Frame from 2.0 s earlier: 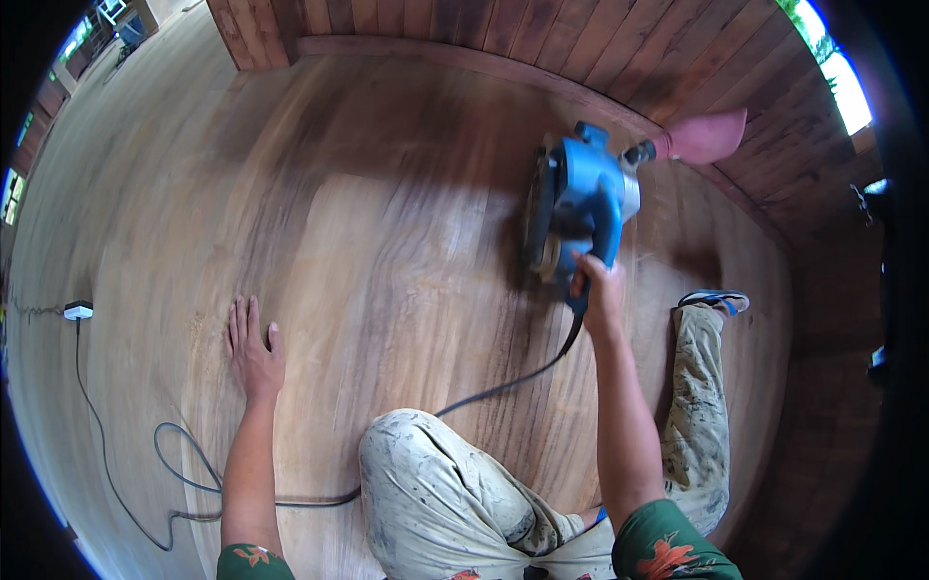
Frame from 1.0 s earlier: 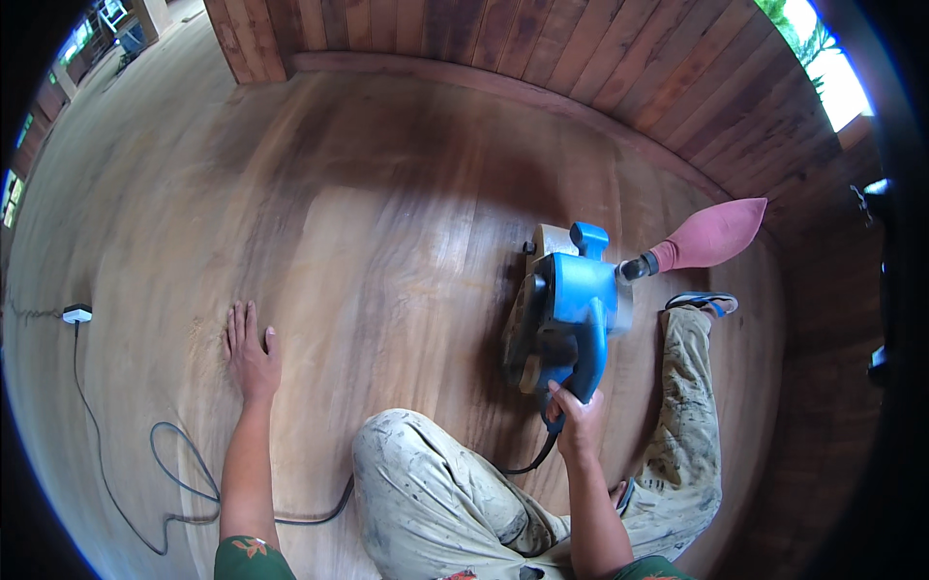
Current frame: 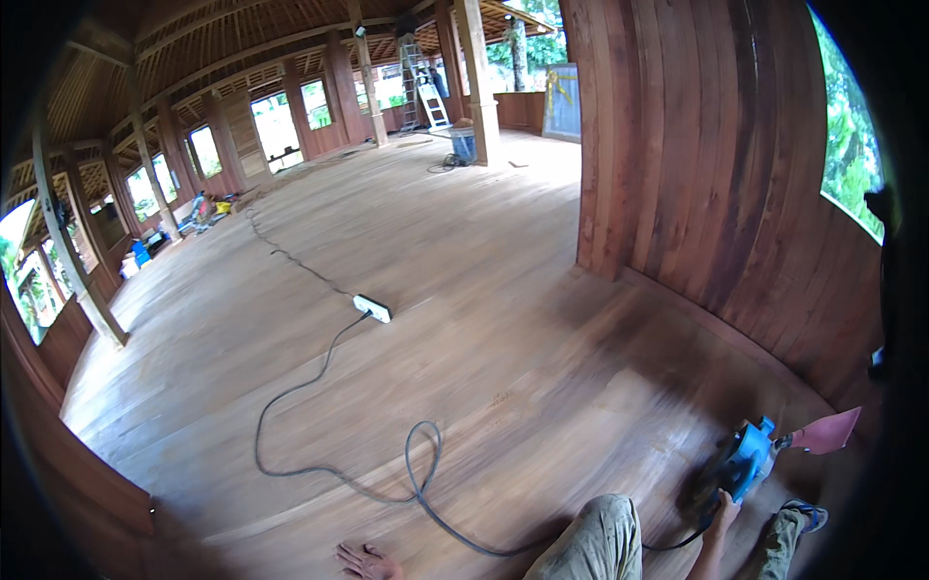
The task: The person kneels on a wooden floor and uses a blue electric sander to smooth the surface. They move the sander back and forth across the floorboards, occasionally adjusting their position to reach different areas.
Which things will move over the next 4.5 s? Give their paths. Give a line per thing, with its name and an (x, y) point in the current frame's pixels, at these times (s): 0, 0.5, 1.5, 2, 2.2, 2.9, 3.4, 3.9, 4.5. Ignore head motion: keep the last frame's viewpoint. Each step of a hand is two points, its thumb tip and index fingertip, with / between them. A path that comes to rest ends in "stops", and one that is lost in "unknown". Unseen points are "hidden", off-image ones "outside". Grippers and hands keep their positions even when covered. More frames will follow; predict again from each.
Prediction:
blue electric sander with pink dust bag: (745, 463) (751, 476) (759, 436) (747, 455) (748, 463) (739, 475) (750, 452) (771, 386) (773, 386)
black power cord: (421, 499) (421, 499) (421, 499) (421, 499) (421, 499) (421, 499) (442, 512) (518, 520) (520, 527)
left hand: (359, 546)/(333, 547) (369, 527)/(344, 527) (372, 514)/(347, 512) (374, 497)/(349, 492) (493, 507)/(485, 497) outside (672, 562)/(661, 562) (693, 549)/(682, 565) (694, 557)/(684, 575)
right hand: (723, 490)/(723, 496) (728, 502)/(728, 506) (744, 452)/(743, 458) (718, 482)/(717, 490) (716, 493)/(715, 500) (705, 514)/(703, 519) (720, 482)/(719, 490) (757, 407)/(758, 415) (765, 399)/(766, 406)

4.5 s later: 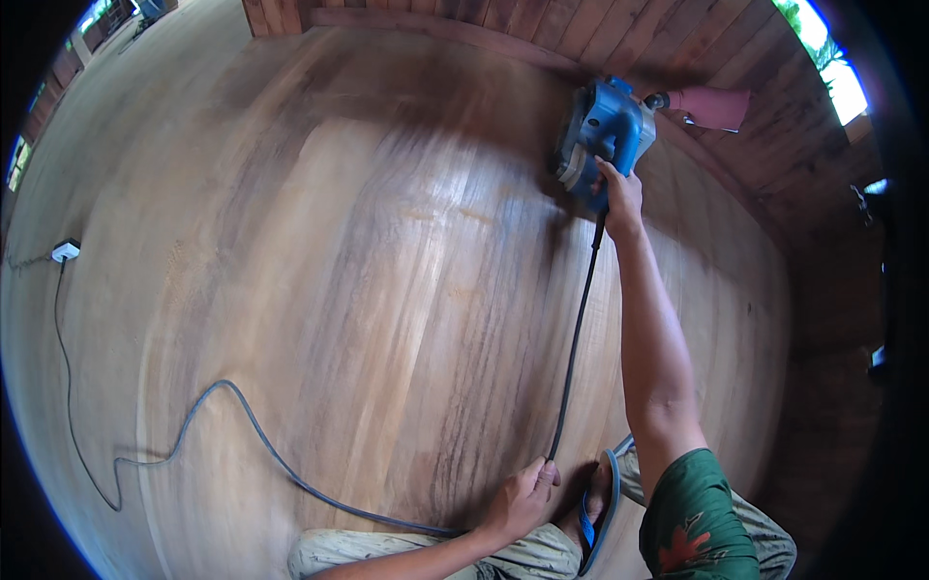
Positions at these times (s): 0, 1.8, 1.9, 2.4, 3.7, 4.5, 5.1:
blue electric sander with pink dust bag: (607, 138) (569, 98) (568, 98) (576, 100) (577, 154) (581, 98) (561, 87)
black power cord: (290, 473) (260, 446) (261, 445) (244, 432) (259, 432) (257, 433) (277, 435)
left hand: (553, 463)/(550, 481) (616, 392)/(598, 386) (622, 401)/(602, 399) (672, 453)/(643, 463) outside (589, 396)/(609, 431) (633, 476)/(616, 523)
right hand: (597, 159)/(602, 170) (575, 128)/(582, 135) (575, 127)/(581, 135) (585, 138)/(593, 149) (606, 212)/(612, 218) (581, 113)/(585, 123) (557, 105)/(565, 116)

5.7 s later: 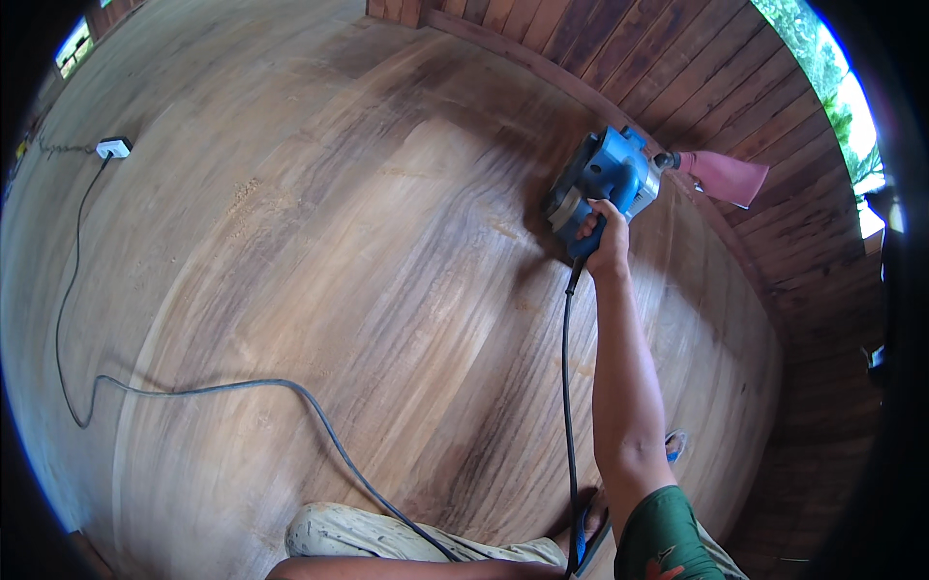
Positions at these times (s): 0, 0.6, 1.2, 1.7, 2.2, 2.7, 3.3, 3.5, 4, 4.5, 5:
blue electric sander with pink dust bag: (605, 184) (599, 197) (561, 250) (538, 260) (603, 133) (614, 136) (550, 261) (531, 294) (594, 157) (617, 140) (623, 213)
black power cord: (332, 435) (348, 442) (337, 443) (322, 431) (340, 441) (338, 441) (332, 441) (331, 443) (342, 439) (340, 439) (350, 441)
left hand: outside outside outside outside outside (624, 576)/(635, 549) outside/(599, 579) outside (605, 579)/(625, 558) (620, 561)/(627, 549) (631, 577)/(649, 557)
right hand: (594, 200)/(595, 206) (576, 227)/(573, 235) (495, 334)/(498, 353) (475, 355)/(482, 377) (586, 151)/(587, 161) (598, 162)/(602, 173) (491, 359)/(495, 377) (463, 399)/(471, 414) (578, 191)/(577, 201) (617, 158)/(612, 160) (614, 266)/(618, 279)

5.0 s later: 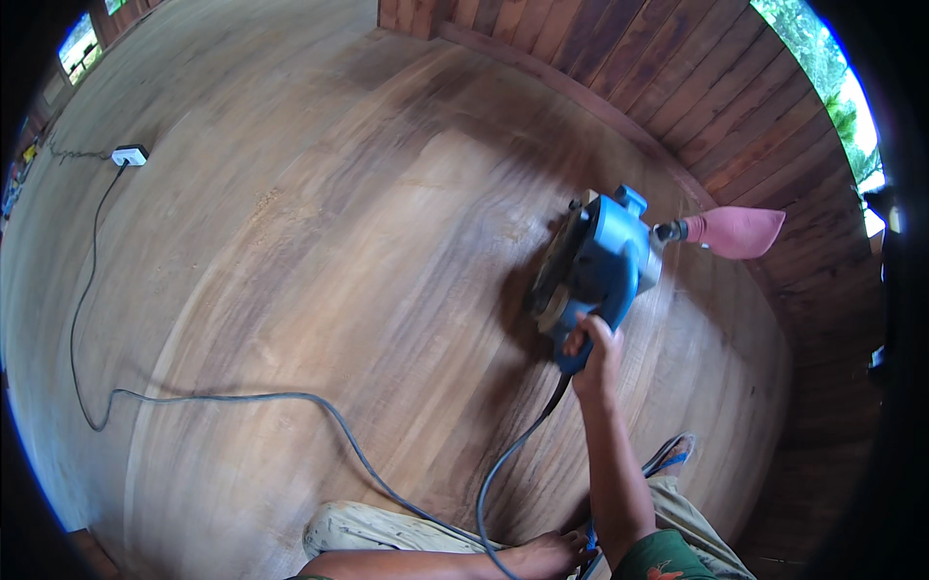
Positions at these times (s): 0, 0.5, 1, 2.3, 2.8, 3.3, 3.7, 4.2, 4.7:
blue electric sander with pink dust bag: (598, 268) (579, 359) (638, 207) (585, 337) (626, 192) (627, 201) (596, 316) (598, 286) (622, 181)
left hand: (575, 570)/(593, 555) (546, 574)/(563, 564) (556, 562)/(570, 554) (571, 578)/(576, 571) (587, 545)/(593, 535) (584, 566)/(588, 558) (570, 569)/(576, 561) (565, 564)/(566, 558) (574, 551)/(603, 531)
right hand: (582, 315)/(585, 324) (539, 423)/(544, 426) (638, 223)/(633, 223) (557, 414)/(559, 418) (630, 211)/(626, 214) (630, 219)/(627, 223) (578, 378)/(584, 385) (585, 340)/(587, 350) (623, 192)/(622, 196)

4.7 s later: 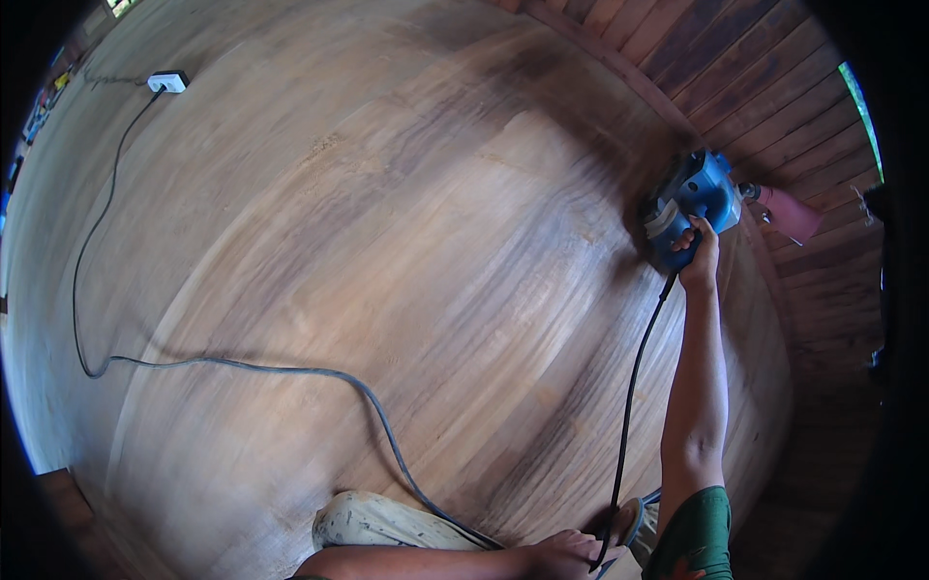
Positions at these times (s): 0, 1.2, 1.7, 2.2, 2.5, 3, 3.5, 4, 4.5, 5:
blue electric sander with pink dust bag: (694, 204) (656, 221) (666, 150) (623, 194) (572, 245) (637, 116) (650, 117) (579, 201) (589, 147) (634, 103)
left hand: (593, 570)/(622, 552) outside/(610, 576) (625, 573)/(646, 545) outside/(641, 570) outside (640, 578)/(639, 568) (642, 570)/(643, 565) outside outside (646, 569)/(635, 571)
right hand: (693, 216)/(691, 220) (634, 260)/(634, 278) (663, 162)/(664, 170) (583, 243)/(582, 264) (490, 329)/(496, 353) (625, 132)/(628, 144) (639, 128)/(638, 135) (507, 272)/(513, 296) (543, 186)/(547, 200) (624, 115)/(627, 124)

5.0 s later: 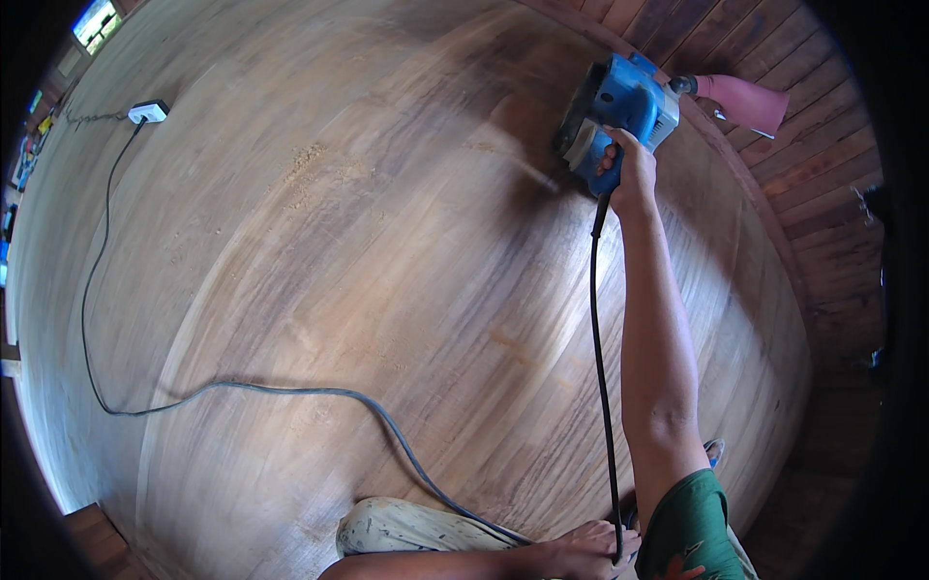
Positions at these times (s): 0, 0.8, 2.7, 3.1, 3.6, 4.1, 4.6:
blue electric sander with pink dust bag: (620, 116) (565, 278) (637, 202) (652, 170) (601, 310) (590, 317) (676, 198)
black power cord: (392, 425) (381, 426) (385, 447) (382, 449) (379, 451) (374, 456) (378, 466)
left hand: (626, 559)/(618, 560) outside/(586, 576) outside (596, 577)/(593, 570) outside outside (587, 569)/(594, 555)
right hand: (609, 129)/(613, 137) (488, 339)/(489, 358) (617, 222)/(616, 234) (643, 182)/(641, 187) (546, 360)/(545, 374) (525, 367)/(525, 383) (663, 205)/(662, 211)

